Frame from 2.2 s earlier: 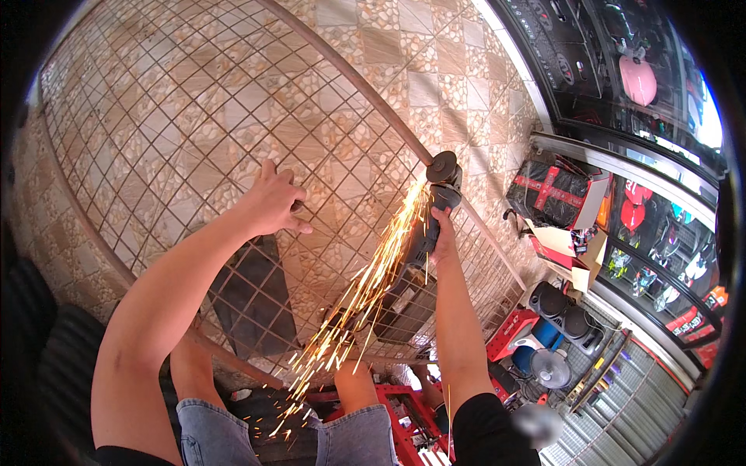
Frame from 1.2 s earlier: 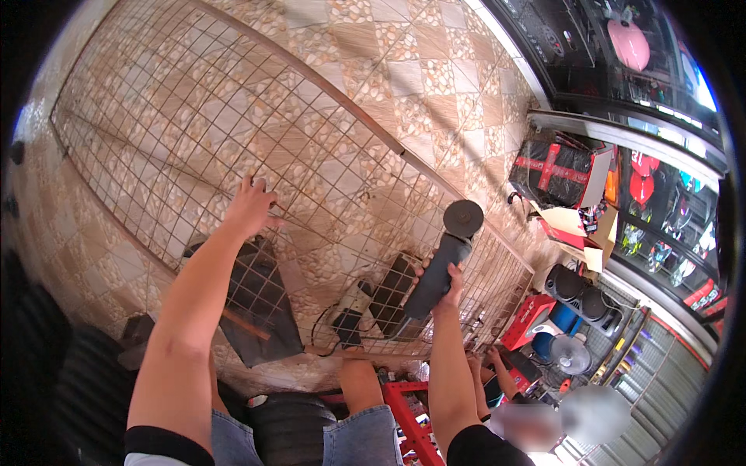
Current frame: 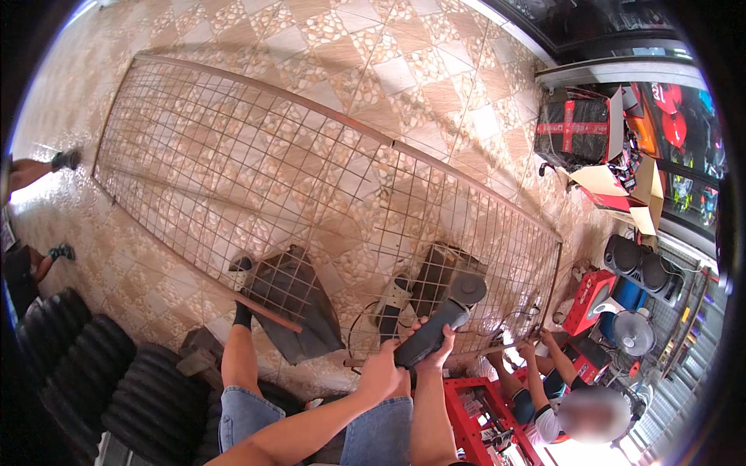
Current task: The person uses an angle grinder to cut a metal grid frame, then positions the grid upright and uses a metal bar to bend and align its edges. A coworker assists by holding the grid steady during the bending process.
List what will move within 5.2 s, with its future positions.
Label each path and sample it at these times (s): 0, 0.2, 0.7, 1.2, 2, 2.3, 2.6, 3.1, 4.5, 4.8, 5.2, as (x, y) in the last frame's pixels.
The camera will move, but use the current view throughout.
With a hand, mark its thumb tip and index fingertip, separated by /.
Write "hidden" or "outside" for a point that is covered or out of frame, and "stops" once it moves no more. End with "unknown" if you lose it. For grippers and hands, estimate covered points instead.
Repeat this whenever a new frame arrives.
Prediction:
black angle grinder: (443, 320) (437, 321) (428, 375) (443, 417) outside outside outside outside hidden hidden hidden
rusty metal grid frame: (344, 233) (344, 233) (344, 233) (344, 233) (411, 208) (417, 219) (409, 219) (404, 223) (408, 162) stops
left hand: (398, 363)/(394, 343) (388, 367)/(391, 346) (253, 365)/(252, 338) (154, 369)/(151, 347) (312, 428)/(309, 402) (296, 449)/(291, 420) (270, 440)/(255, 411) (246, 440)/(226, 407) (297, 450)/(290, 432) (243, 431)/(230, 412) (156, 369)/(148, 350)
right hand: (450, 326)/(435, 315) (441, 325)/(426, 314) (429, 368)/(430, 366) (426, 428)/(436, 429) outside outside outside outside outside outside/(492, 458) outside/(433, 459)

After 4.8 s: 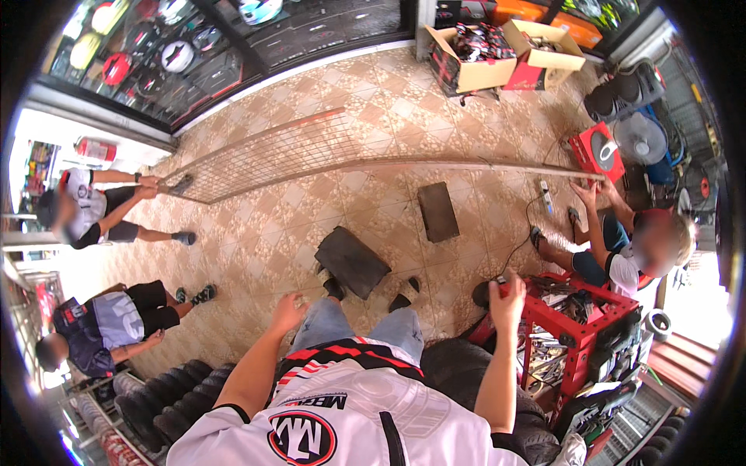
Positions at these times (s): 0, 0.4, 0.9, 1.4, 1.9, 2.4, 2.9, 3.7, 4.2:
rusty metal grid frame: (344, 157) (344, 157) (344, 157) (342, 135) (332, 139) (316, 145) (305, 157) (298, 182) (301, 143)
left hand: (307, 306)/(300, 294) (261, 295)/(257, 291) (259, 319)/(265, 324) (305, 312)/(310, 323) (320, 343)/(321, 350) (328, 346)/(330, 354) (332, 346)/(333, 354) (334, 312)/(335, 316) (324, 247)/(324, 249)
right hand: (495, 286)/(511, 272) (393, 269)/(407, 253) (399, 216)/(411, 204) (440, 160)/(448, 146) (428, 146)/(434, 121) (426, 148)/(425, 131) (411, 174)/(413, 165) (417, 163)/(423, 159) (416, 114)/(431, 107)

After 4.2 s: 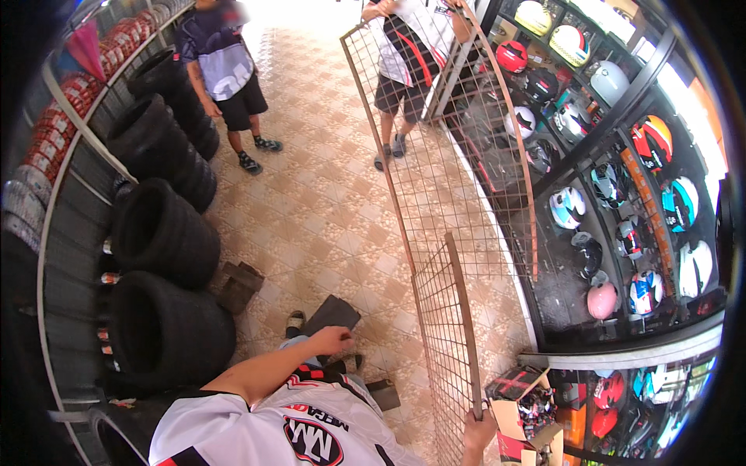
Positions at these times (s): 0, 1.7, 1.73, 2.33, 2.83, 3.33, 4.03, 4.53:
rusty metal grid frame: (443, 291) (371, 234) (375, 235) (416, 242) (426, 251) (423, 253) (413, 259) (416, 273)
left hand: (354, 344)/(350, 339) (434, 335)/(416, 323) (439, 339)/(422, 326) (468, 380)/(458, 363) (448, 399)/(471, 361) (435, 399)/(455, 374) (425, 402)/(446, 377) (423, 410)/(441, 388)
right hand: (472, 411)/(477, 421) (423, 345)/(430, 343) (425, 346)/(431, 343) (481, 367)/(522, 342) (489, 364)/(490, 366) (471, 369)/(470, 377) (460, 375)/(462, 382) (455, 390)/(456, 398)

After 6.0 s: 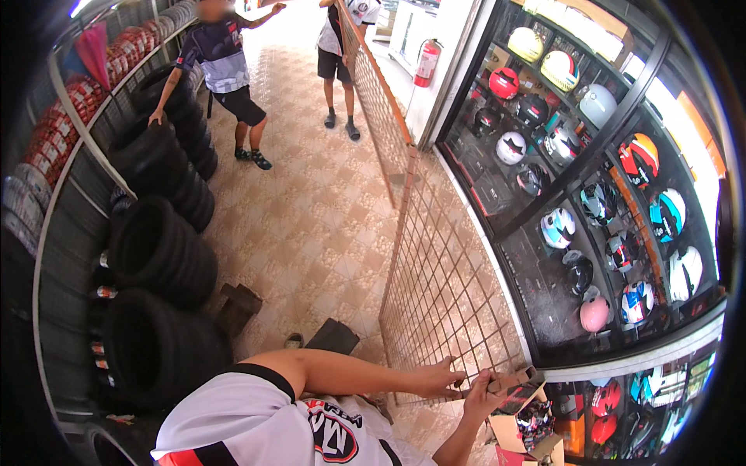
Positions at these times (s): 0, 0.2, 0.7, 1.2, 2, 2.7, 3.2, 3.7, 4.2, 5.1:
rusty metal grid frame: (441, 285) (415, 290) (395, 270) (415, 282) (426, 278) (359, 241) (348, 215) (324, 199) (335, 211) (418, 300)
left hand: (457, 398)/(456, 383) (452, 399)/(456, 381) (440, 387)/(449, 362) (442, 392)/(449, 368) (462, 383)/(465, 359) (411, 290)/(410, 268) (386, 258)/(387, 249) (349, 252)/(350, 250) (372, 270)/(373, 262) (379, 306)/(403, 282)
right hand: (486, 370)/(485, 379) (475, 372)/(478, 379) (458, 356)/(465, 360) (466, 361)/(468, 366) (485, 341)/(485, 349) (369, 220)/(381, 227) (358, 202)/(367, 208) (309, 201)/(316, 202) (334, 219)/(341, 224) (359, 270)/(364, 266)

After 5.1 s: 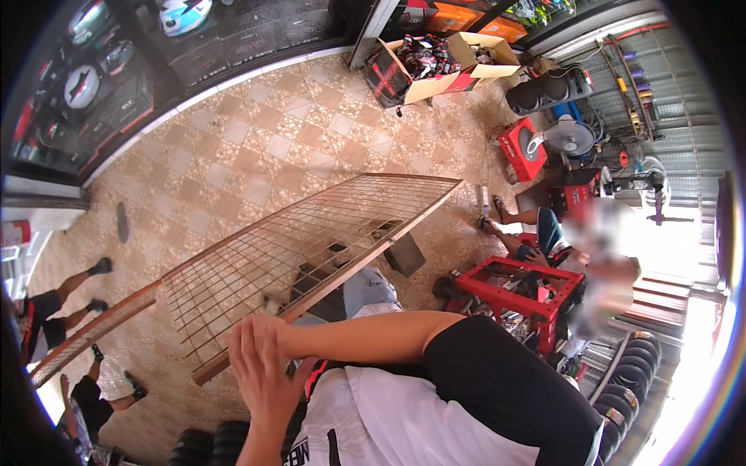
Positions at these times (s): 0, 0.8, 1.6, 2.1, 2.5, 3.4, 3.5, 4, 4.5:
rusty metal grid frame: (274, 256) (346, 222) (391, 227) (395, 225) (401, 232) (413, 236) (407, 237) (369, 257) (362, 267)
left hand: (311, 362)/(269, 335) (395, 354)/(384, 328) (287, 274)/(269, 275) (287, 280)/(263, 284) (299, 290)/(276, 292) (305, 273)/(284, 281) (303, 270)/(282, 278) (287, 278)/(285, 281) (305, 288)/(303, 286)
right hand: (258, 358)/(248, 347) (358, 275)/(338, 265) (489, 243)/(498, 232) (508, 264)/(513, 254) (516, 277)/(517, 273) (478, 268)/(489, 260) (470, 274)/(477, 263) (406, 278)/(406, 278) (389, 286)/(392, 289)

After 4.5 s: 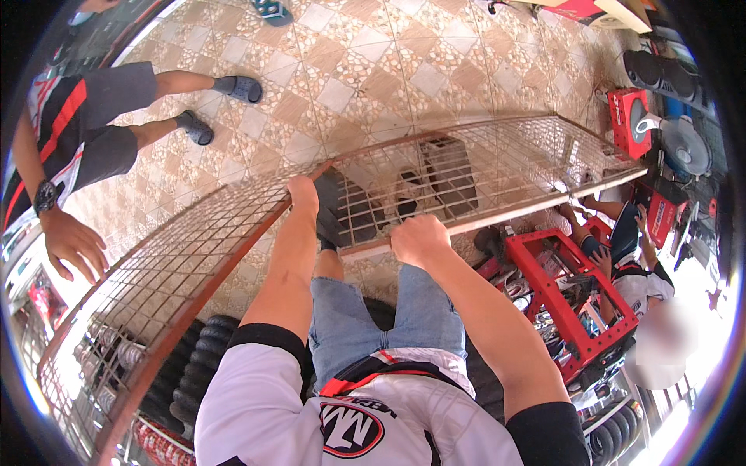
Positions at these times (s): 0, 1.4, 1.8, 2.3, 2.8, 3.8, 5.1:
rusty metal grid frame: (379, 192) (440, 200) (381, 186) (337, 210) (447, 237) (399, 219) (301, 208)
left hand: (304, 200)/(302, 195) (214, 222)/(207, 216) (215, 184)/(209, 181) (220, 219)/(205, 194) (265, 333)/(237, 317) (308, 376)/(299, 370) (313, 364)/(301, 357)
right hand: (399, 243)/(405, 246) (604, 302)/(627, 302) (459, 286)/(467, 282) (449, 271)/(451, 259) (655, 286)/(667, 269) (641, 217)/(652, 194) (494, 282)/(513, 254)

